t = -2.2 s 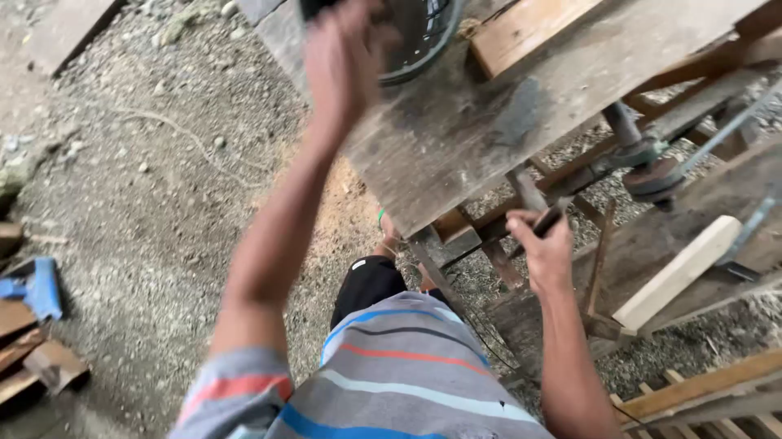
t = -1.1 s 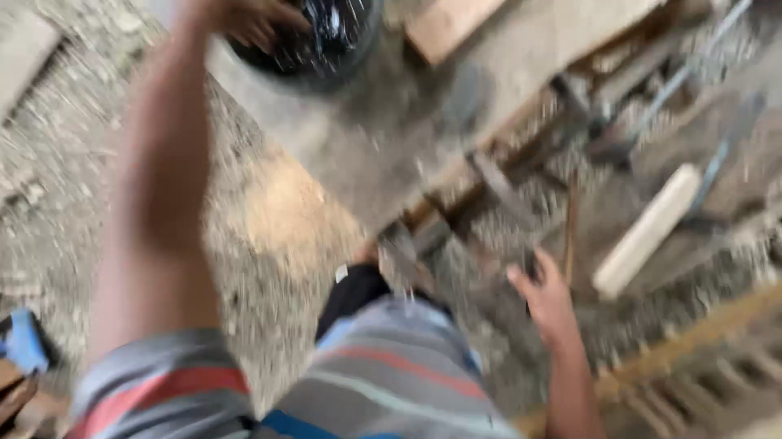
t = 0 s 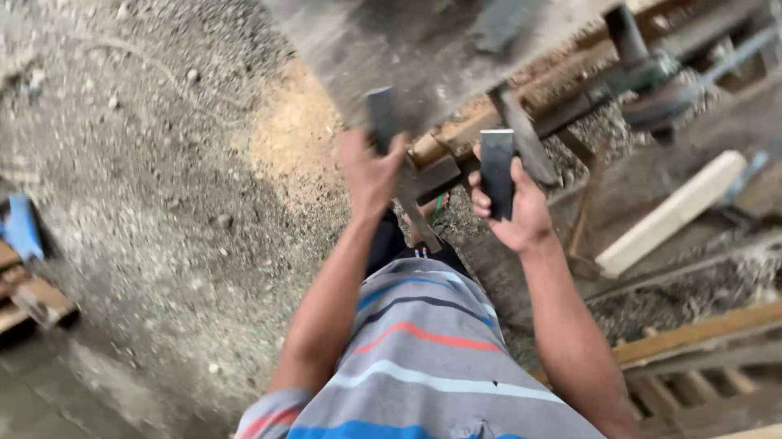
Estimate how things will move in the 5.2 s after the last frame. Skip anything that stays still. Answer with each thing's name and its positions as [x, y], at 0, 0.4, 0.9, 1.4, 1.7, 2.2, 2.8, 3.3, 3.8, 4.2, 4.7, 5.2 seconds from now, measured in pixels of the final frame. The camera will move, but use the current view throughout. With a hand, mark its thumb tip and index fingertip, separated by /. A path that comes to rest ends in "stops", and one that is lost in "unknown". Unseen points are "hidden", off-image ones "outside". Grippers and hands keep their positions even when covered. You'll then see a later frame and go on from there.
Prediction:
flat steel plane blade: [496, 173] [423, 107] [427, 114] [414, 104] [364, 110] [370, 121] [365, 119] [346, 96] [344, 82] [363, 104] [363, 74] [360, 74]
dark rectangular whetstone: [382, 118] [386, 97] [390, 93] [362, 85] stops
left hand: [403, 138]/[378, 128] [383, 117]/[349, 116] [411, 118]/[377, 99] [369, 127]/[336, 108] [371, 133]/[341, 135] [384, 135]/[344, 150] [372, 136]/[330, 139] [372, 126]/[329, 135] [379, 135]/[332, 133] [378, 130]/[329, 131] stops
right hand: [521, 154]/[474, 165] [414, 124]/[432, 89] [449, 103]/[417, 117] [410, 118]/[420, 82] [364, 125]/[372, 83] [365, 137]/[383, 105] [358, 136]/[376, 102] [344, 113]/[355, 78] [339, 97]/[352, 61] [362, 124]/[376, 87] [359, 89]/[374, 51] [357, 92]/[371, 52]

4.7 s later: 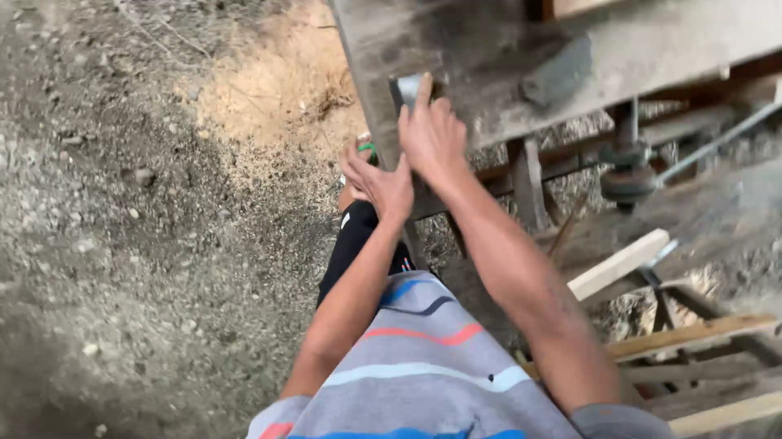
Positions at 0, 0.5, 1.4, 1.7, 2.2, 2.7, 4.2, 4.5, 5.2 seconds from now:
flat steel plane blade: [411, 95] [410, 95] [403, 98] [406, 99] [418, 109] [424, 133] [398, 140] [401, 147] [408, 119]
left hand: [406, 157]/[352, 140] [405, 152]/[352, 134] [409, 161]/[332, 143] [410, 165]/[347, 152] [388, 171]/[392, 165] [410, 150]/[357, 130] [400, 159]/[342, 131] [402, 151]/[345, 130] [364, 32]/[337, 24]
right hand: [402, 109]/[429, 75] [402, 114]/[428, 76] [392, 114]/[415, 108] [402, 123]/[419, 106] [417, 158]/[417, 166] [424, 159]/[436, 120] [398, 166]/[412, 126] [396, 153]/[411, 115] [397, 135]/[418, 103]

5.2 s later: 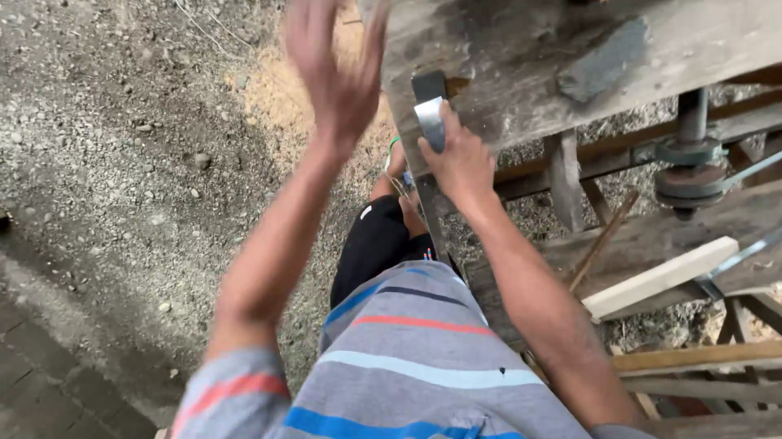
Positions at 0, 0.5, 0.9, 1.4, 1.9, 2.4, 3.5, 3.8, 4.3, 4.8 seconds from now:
flat steel plane blade: [433, 126] [433, 116] [441, 142] [437, 132] [433, 112] [438, 107] [430, 138] [468, 92] [510, 119] [479, 91]
dark rectangular whetstone: [429, 93] [429, 93] [429, 93] [429, 93] [429, 93] [429, 93] [429, 93] [429, 93] [460, 92] [473, 71]
right hand: [421, 142]/[444, 108] [417, 133]/[436, 109] [428, 153]/[446, 130] [427, 138]/[443, 118] [415, 124]/[436, 104] [420, 127]/[443, 106] [417, 146]/[434, 119] [445, 105]/[472, 73] [487, 125]/[517, 93] [457, 98]/[481, 77]

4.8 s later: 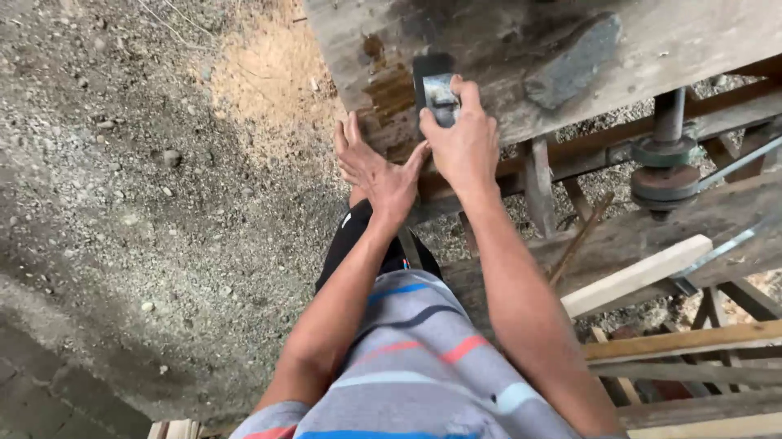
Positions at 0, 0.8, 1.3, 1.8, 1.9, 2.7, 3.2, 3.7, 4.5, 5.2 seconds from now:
flat steel plane blade: [442, 102] [431, 147] [426, 82] [443, 128] [441, 75] [444, 160] [423, 78] [423, 128] [432, 122] [428, 136]
left hand: [428, 145]/[350, 113] [422, 155]/[340, 115] [418, 150]/[340, 114] [426, 149]/[359, 116] [428, 145]/[347, 115] [424, 147]/[350, 114] [414, 138]/[344, 109] [413, 148]/[349, 104] stops
right hand: [419, 111]/[445, 86] [413, 145]/[438, 122] [403, 105]/[433, 80] [423, 142]/[448, 116] [424, 106]/[443, 77] [434, 156]/[451, 131] [403, 109]/[432, 87] [404, 136]/[426, 116] [410, 124]/[433, 105] [408, 138]/[432, 118]

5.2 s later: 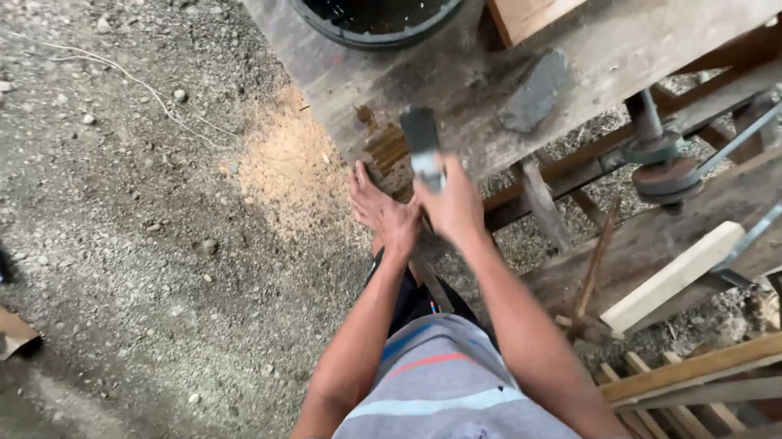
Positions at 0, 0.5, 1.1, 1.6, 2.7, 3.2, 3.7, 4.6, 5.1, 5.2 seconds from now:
flat steel plane blade: [429, 172] [430, 170] [464, 199] [460, 205] [424, 172] [407, 133] [425, 183] [427, 172] [415, 140] [420, 175]
left hand: [421, 187]/[356, 159] [422, 186]/[355, 157] [436, 195]/[418, 154] [438, 193]/[429, 161] [419, 186]/[347, 174] [417, 193]/[339, 176] [412, 195]/[339, 182] [420, 186]/[344, 173] stops
right hand: [411, 177]/[429, 157] [409, 172]/[427, 153] [491, 178]/[435, 194] [475, 196]/[443, 187] [414, 179]/[433, 149] [411, 152]/[435, 119] [417, 199]/[438, 160] [422, 183]/[444, 145] [410, 170]/[434, 132] [413, 191]/[434, 152]

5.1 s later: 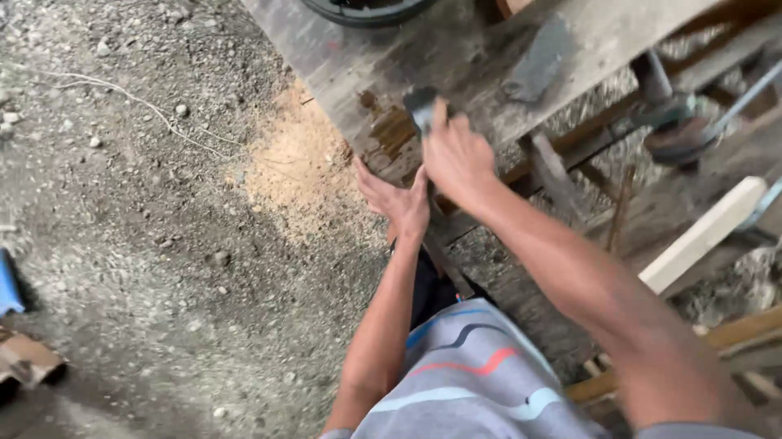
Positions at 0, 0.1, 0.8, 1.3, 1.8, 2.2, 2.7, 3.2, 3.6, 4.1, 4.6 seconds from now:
flat steel plane blade: [424, 119] [432, 155] [424, 111] [424, 121] [434, 153] [423, 110] [438, 165] [423, 123] [426, 156] [418, 112] [439, 152]
right hand: [421, 151]/[443, 110] [426, 171]/[445, 130] [425, 130]/[446, 90] [422, 140]/[438, 102] [437, 171]/[447, 129] [429, 137]/[438, 100] [441, 167]/[448, 129] [424, 152]/[439, 110] [421, 176]/[438, 142] [415, 136]/[432, 92] [432, 165]/[448, 125]

